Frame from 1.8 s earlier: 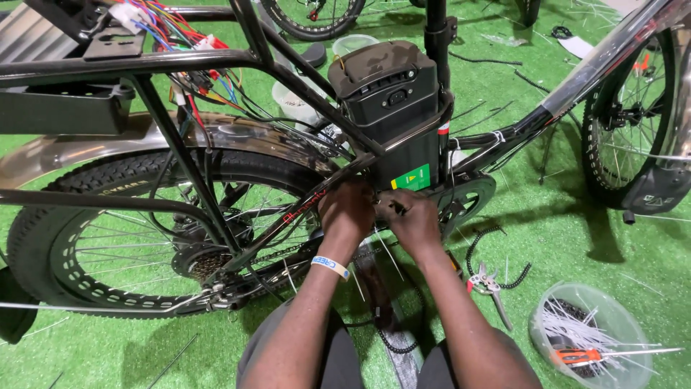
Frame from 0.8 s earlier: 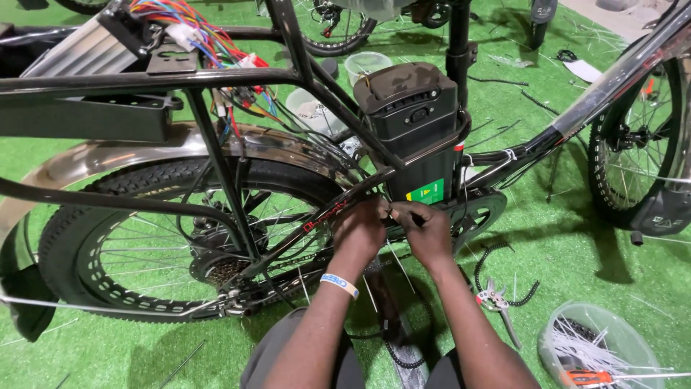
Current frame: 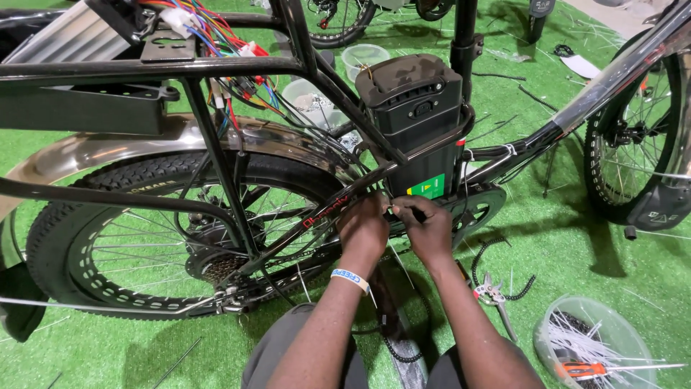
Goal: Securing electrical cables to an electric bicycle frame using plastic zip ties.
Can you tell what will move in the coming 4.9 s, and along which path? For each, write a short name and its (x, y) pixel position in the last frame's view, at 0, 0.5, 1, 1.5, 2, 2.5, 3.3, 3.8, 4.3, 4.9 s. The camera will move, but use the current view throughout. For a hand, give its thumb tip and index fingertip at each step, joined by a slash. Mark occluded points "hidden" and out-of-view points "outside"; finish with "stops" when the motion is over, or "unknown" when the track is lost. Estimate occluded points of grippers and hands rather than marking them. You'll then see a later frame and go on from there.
left hand: (382, 208)/(381, 208) (380, 214)/(383, 214) (382, 212)/(385, 214) (383, 209)/(390, 213) (382, 206)/(389, 209) (387, 209)/(388, 211) (380, 206)/(379, 210) (381, 208)/(376, 214) (378, 184)/(377, 192) (379, 213)/(371, 213)
right hand: (395, 206)/(394, 201) (390, 211)/(392, 208) (392, 209)/(395, 206) (393, 207)/(393, 207) (393, 209)/(396, 210) (394, 209)/(393, 208) (395, 220)/(394, 220) (389, 218)/(384, 211) (389, 222)/(388, 216) (393, 227)/(387, 223)

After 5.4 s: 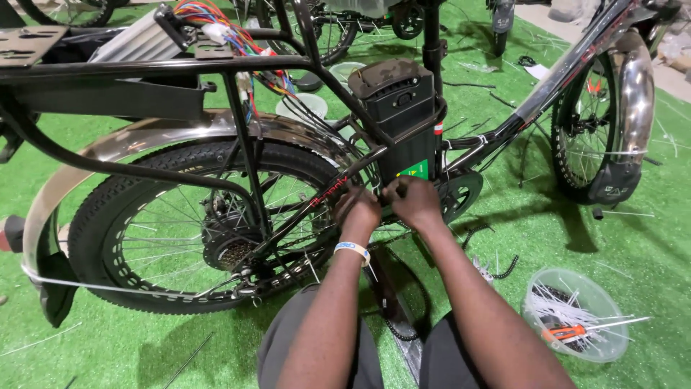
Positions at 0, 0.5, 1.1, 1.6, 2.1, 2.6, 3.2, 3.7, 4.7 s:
left hand: (369, 197)/(365, 202) (369, 199)/(370, 205) (370, 211)/(371, 222) (377, 210)/(374, 216) (378, 179)/(378, 181) (376, 169)/(381, 176) (368, 179)/(366, 176) (374, 178)/(376, 174) (379, 161)/(384, 161)
right hand: (394, 197)/(390, 196) (384, 194)/(393, 201) (384, 193)/(392, 199) (385, 189)/(394, 196) (442, 177)/(437, 179) (460, 197)/(459, 199) (379, 186)/(378, 182) (384, 179)/(380, 170) (393, 179)/(388, 166)

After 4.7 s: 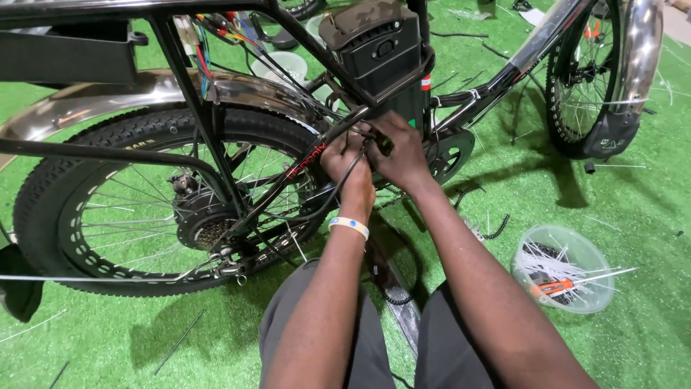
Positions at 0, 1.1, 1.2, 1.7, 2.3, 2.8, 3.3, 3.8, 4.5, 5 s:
left hand: (354, 125)/(360, 125) (348, 139)/(356, 140) (342, 140)/(356, 145) (358, 127)/(351, 122) (358, 145)/(359, 147) (353, 134)/(362, 139) (364, 142)/(367, 140) (370, 136)/(373, 138) (375, 137)/(379, 130) (367, 148)/(361, 156)
right hand: (371, 145)/(365, 131) (378, 136)/(369, 130) (377, 138)/(369, 130) (377, 139)/(370, 123) (378, 133)/(369, 118) (371, 139)/(369, 128) (381, 133)/(371, 123) (381, 142)/(379, 132) (376, 142)/(376, 134) (382, 141)/(376, 134)

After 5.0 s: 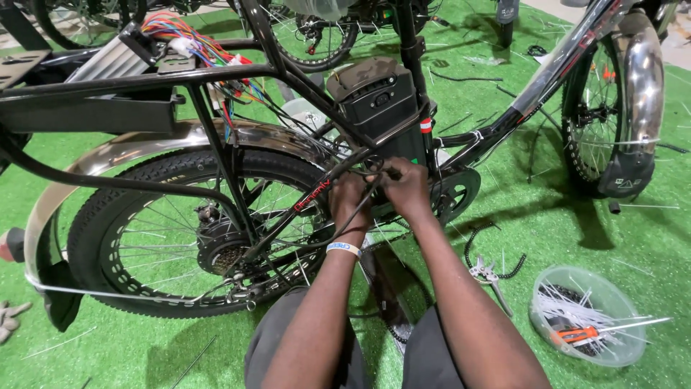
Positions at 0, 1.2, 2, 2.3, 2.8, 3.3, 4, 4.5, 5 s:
right hand: (381, 175)/(375, 170) (378, 176)/(380, 172) (376, 173)/(381, 168) (376, 173)/(380, 168) (369, 178)/(374, 173) (375, 175)/(376, 170) (373, 172)/(373, 169) (376, 173)/(375, 167) (383, 192)/(389, 181)

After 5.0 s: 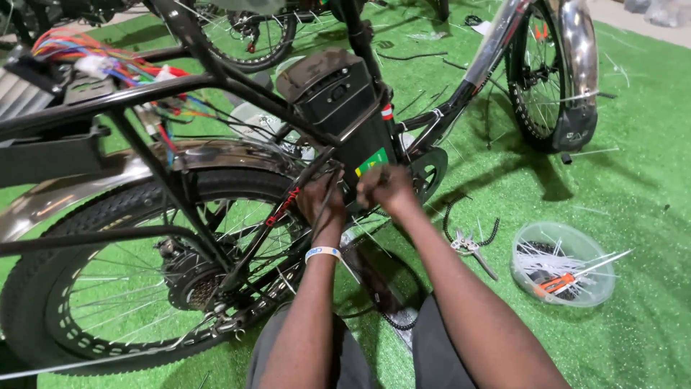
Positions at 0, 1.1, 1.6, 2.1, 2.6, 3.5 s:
right hand: (356, 188)/(360, 175) (356, 189)/(354, 191) (361, 193)/(361, 197) (360, 190)/(353, 190) (354, 189)/(345, 192) (361, 189)/(353, 189)

